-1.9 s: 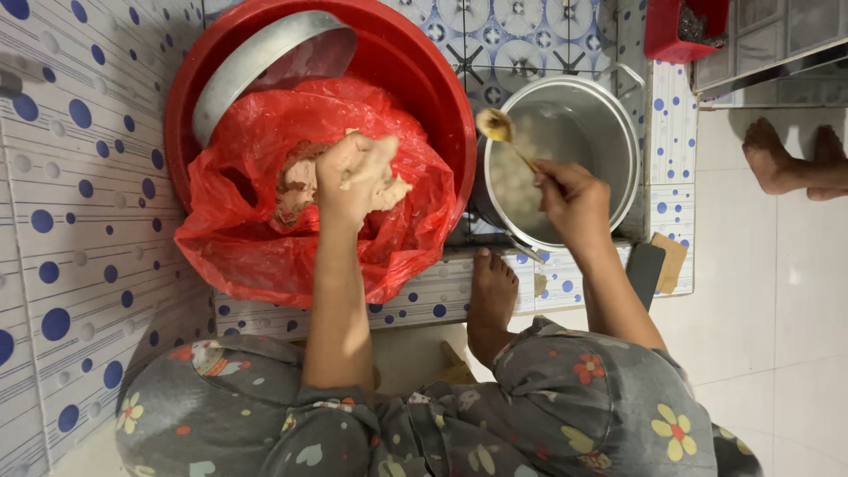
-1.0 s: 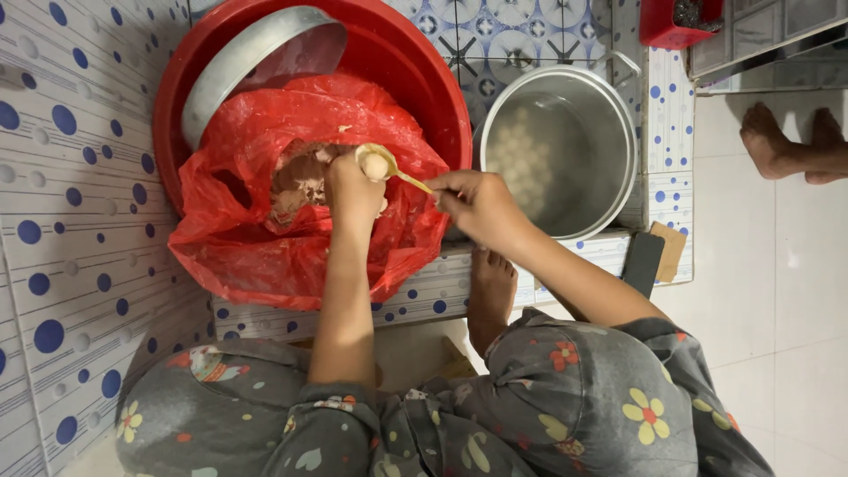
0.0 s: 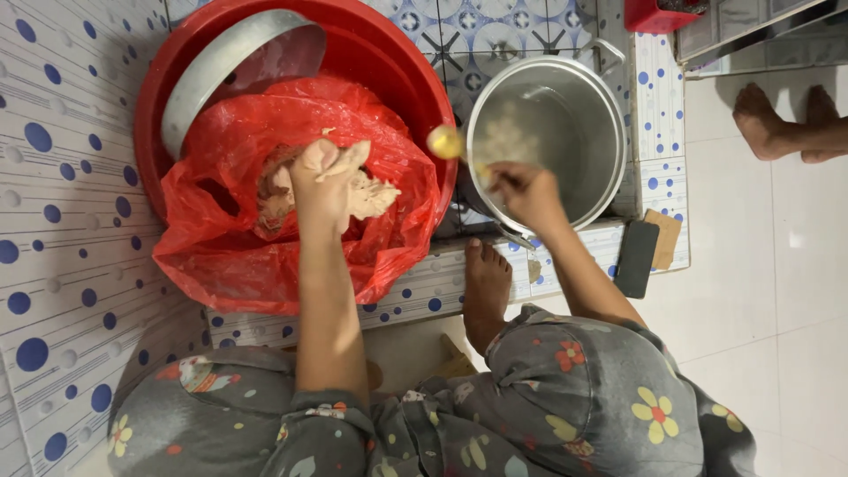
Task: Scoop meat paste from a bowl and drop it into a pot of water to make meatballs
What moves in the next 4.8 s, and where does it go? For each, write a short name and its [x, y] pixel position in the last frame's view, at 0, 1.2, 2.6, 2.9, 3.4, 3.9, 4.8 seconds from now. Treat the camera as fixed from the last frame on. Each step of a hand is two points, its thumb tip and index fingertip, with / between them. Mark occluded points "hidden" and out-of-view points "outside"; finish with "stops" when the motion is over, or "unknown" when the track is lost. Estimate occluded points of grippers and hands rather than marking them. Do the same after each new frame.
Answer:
gold spoon: [464, 155] [417, 198] [417, 194] [418, 194] [425, 166] [364, 150] [515, 160]
handful of meat paste: [352, 183] [326, 174] [327, 169] [330, 169] [338, 170] [349, 187] [349, 178]
left hand: [372, 144]/[340, 170] [312, 135]/[325, 152] [354, 145]/[333, 150] [362, 145]/[342, 136] [356, 147]/[350, 145] [380, 160]/[360, 167] [363, 155]/[354, 164]
right hand: [494, 184]/[486, 173] [451, 219]/[441, 208] [453, 215]/[443, 206] [453, 216]/[443, 206] [459, 196]/[449, 186] [428, 182]/[407, 169] [535, 184]/[525, 173]

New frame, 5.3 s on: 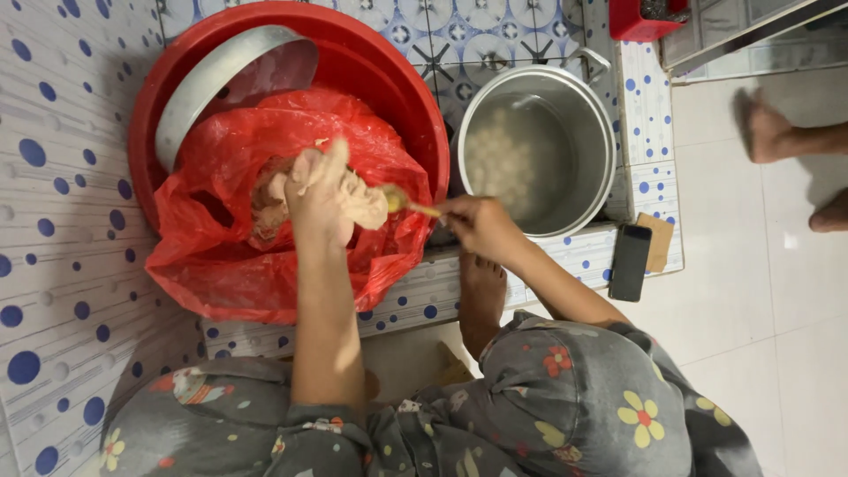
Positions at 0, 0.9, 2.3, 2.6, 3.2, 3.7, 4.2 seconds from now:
gold spoon: [409, 205] [392, 230] [397, 217] [413, 172] [367, 171] [435, 163] [508, 160]
handful of meat paste: [347, 195] [323, 181] [334, 182] [331, 183] [350, 199] [332, 180] [333, 184]
pale meatball: hidden hidden hidden hidden [338, 174] [415, 147] hidden
left hand: [339, 142]/[317, 175] [346, 163]/[324, 163] [362, 168]/[343, 167] [358, 164]/[347, 152] [368, 175]/[357, 180] [343, 174]/[344, 175] [351, 174]/[341, 179]
right hand: [446, 223]/[433, 215] [423, 240]/[415, 234] [433, 234]/[423, 225] [450, 201]/[438, 188] [422, 203]/[398, 188] [475, 195]/[460, 180] [528, 186]/[519, 177]

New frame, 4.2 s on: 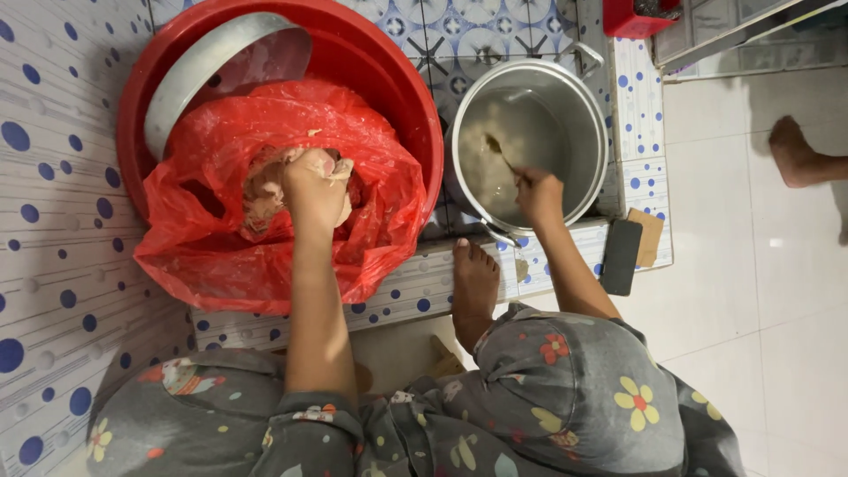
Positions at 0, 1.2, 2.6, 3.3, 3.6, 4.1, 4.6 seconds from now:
gold spoon: [502, 155] [411, 198] [412, 190] [385, 151] [373, 176] [484, 155] [486, 145]
handful of meat paste: [327, 176] [324, 171] [333, 170] [356, 192] [351, 196] [336, 177] [343, 184]
pale meatball: hidden hidden hidden [339, 168] [347, 170] [465, 140] hidden
left hand: [345, 167]/[335, 171] [343, 148]/[323, 159] [376, 156]/[352, 170] [378, 174]/[363, 174] [370, 177]/[369, 177] [348, 167]/[344, 172] [366, 162]/[348, 174]
right hand: [522, 181]/[513, 172] [448, 218]/[436, 208] [450, 207]/[439, 199] [433, 184]/[419, 172] [415, 203]/[399, 191] [507, 181]/[499, 168] [506, 175]/[501, 163]

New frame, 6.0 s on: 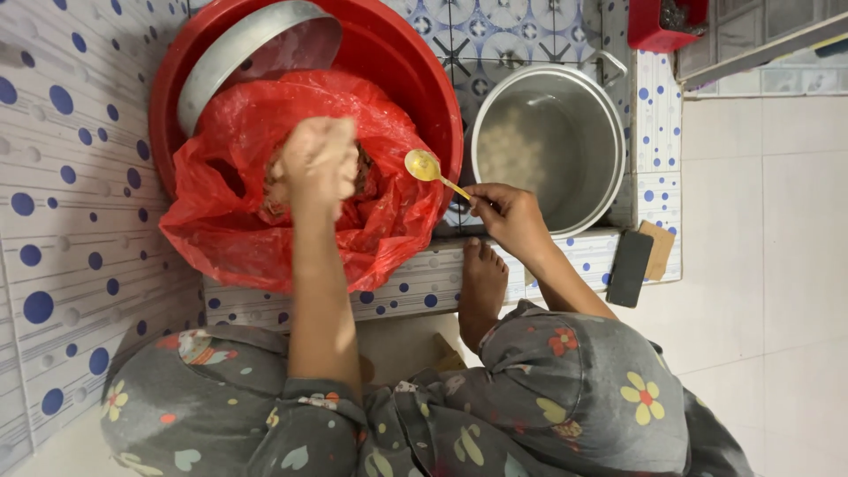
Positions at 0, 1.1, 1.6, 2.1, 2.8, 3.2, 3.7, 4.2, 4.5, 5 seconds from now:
gold spoon: [440, 178] [439, 178] [429, 138] [406, 168] [510, 169] [458, 173] [434, 175] [437, 190] [438, 182] [438, 179]
handful of meat paste: [330, 156] [359, 153] [369, 164] [374, 177] [366, 164] [376, 172] [389, 149] [344, 156] [357, 149] [359, 148]
left hand: [340, 119]/[337, 126] [403, 141]/[379, 152] [411, 156]/[387, 140] [401, 167]/[400, 164] [388, 160]/[377, 170] [387, 130]/[378, 146] [435, 158]/[424, 152] [378, 143]/[360, 145] [387, 139]/[376, 132] [387, 138]/[375, 150]
right hand: [471, 201]/[462, 192] [470, 200]/[464, 191] [466, 175]/[455, 161] [442, 197]/[428, 183] [533, 195]/[524, 185] [491, 197]/[483, 187] [466, 187]/[458, 180] [474, 208]/[465, 200] [474, 202]/[466, 195] [476, 198]/[468, 192]

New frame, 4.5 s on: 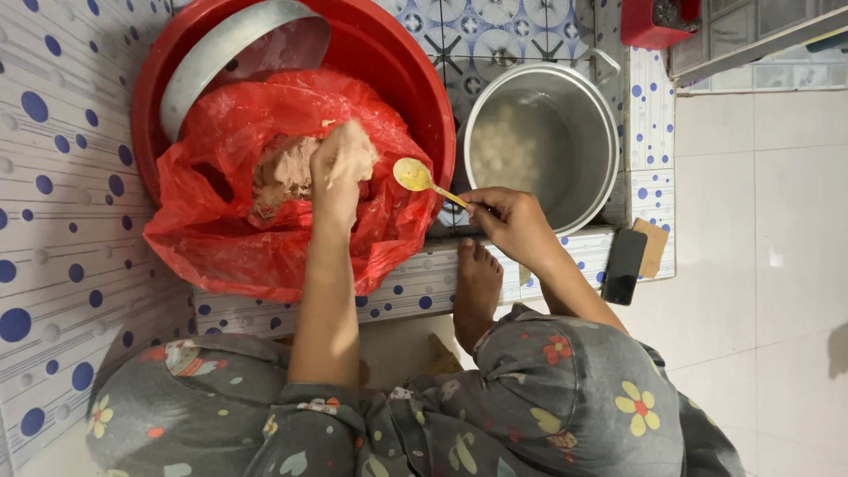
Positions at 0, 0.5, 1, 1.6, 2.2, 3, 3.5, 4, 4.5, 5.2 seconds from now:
gold spoon: [432, 187] [432, 184] [433, 183] [434, 146] [402, 179] [510, 151] [422, 189] [380, 197] [402, 158] [448, 150]
handful of meat paste: [348, 154] [351, 153] [352, 159] [373, 166] [367, 183] [359, 164] [388, 160] [342, 168] [338, 160] [359, 150]
pale meatball: hidden hidden hidden [368, 158] [381, 171] hidden hidden hidden hidden hidden
left hand: [379, 144]/[368, 137] [379, 143]/[368, 154] [384, 153]/[369, 156] [393, 154]/[389, 144] [392, 179]/[390, 172] [386, 157]/[367, 163] [420, 157]/[417, 150] [306, 136]/[336, 152] [301, 130]/[325, 149] [390, 141]/[375, 146]
right hand: [469, 207]/[460, 199] [470, 203]/[462, 196] [469, 206]/[460, 198] [475, 188]/[462, 174] [441, 209]/[428, 198] [526, 179]/[521, 171] [446, 196]/[435, 191] [435, 215]/[419, 209] [460, 193]/[439, 174] [480, 179]/[473, 169]

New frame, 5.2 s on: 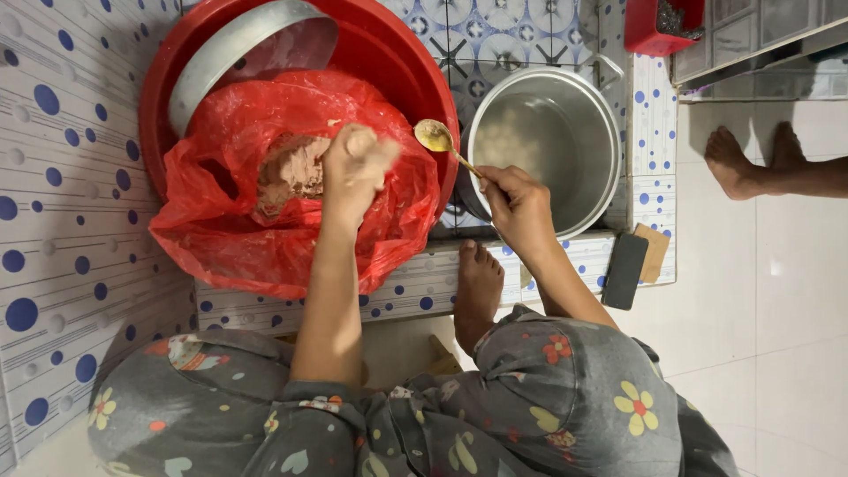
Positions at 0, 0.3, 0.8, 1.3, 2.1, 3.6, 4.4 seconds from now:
gold spoon: [452, 151] [450, 153] [454, 149] [421, 145] [492, 152] [525, 171] [520, 171]
handful of meat paste: [363, 150] [364, 154] [367, 157] [381, 169] [349, 173] hidden [329, 175]
pale meatball: hidden hidden hidden [380, 160] [473, 135] hidden hidden
left hand: [394, 141]/[379, 146] [390, 144]/[380, 137] [407, 155]/[385, 149] [415, 167]/[400, 166] [377, 172]/[364, 174] [308, 225]/[270, 173] [368, 183]/[346, 181]
right hand: [482, 181]/[476, 171] [481, 184]/[474, 174] [486, 182]/[480, 172] [467, 183]/[454, 170] [512, 183]/[509, 172] [543, 193]/[538, 185] [536, 194]/[531, 186]

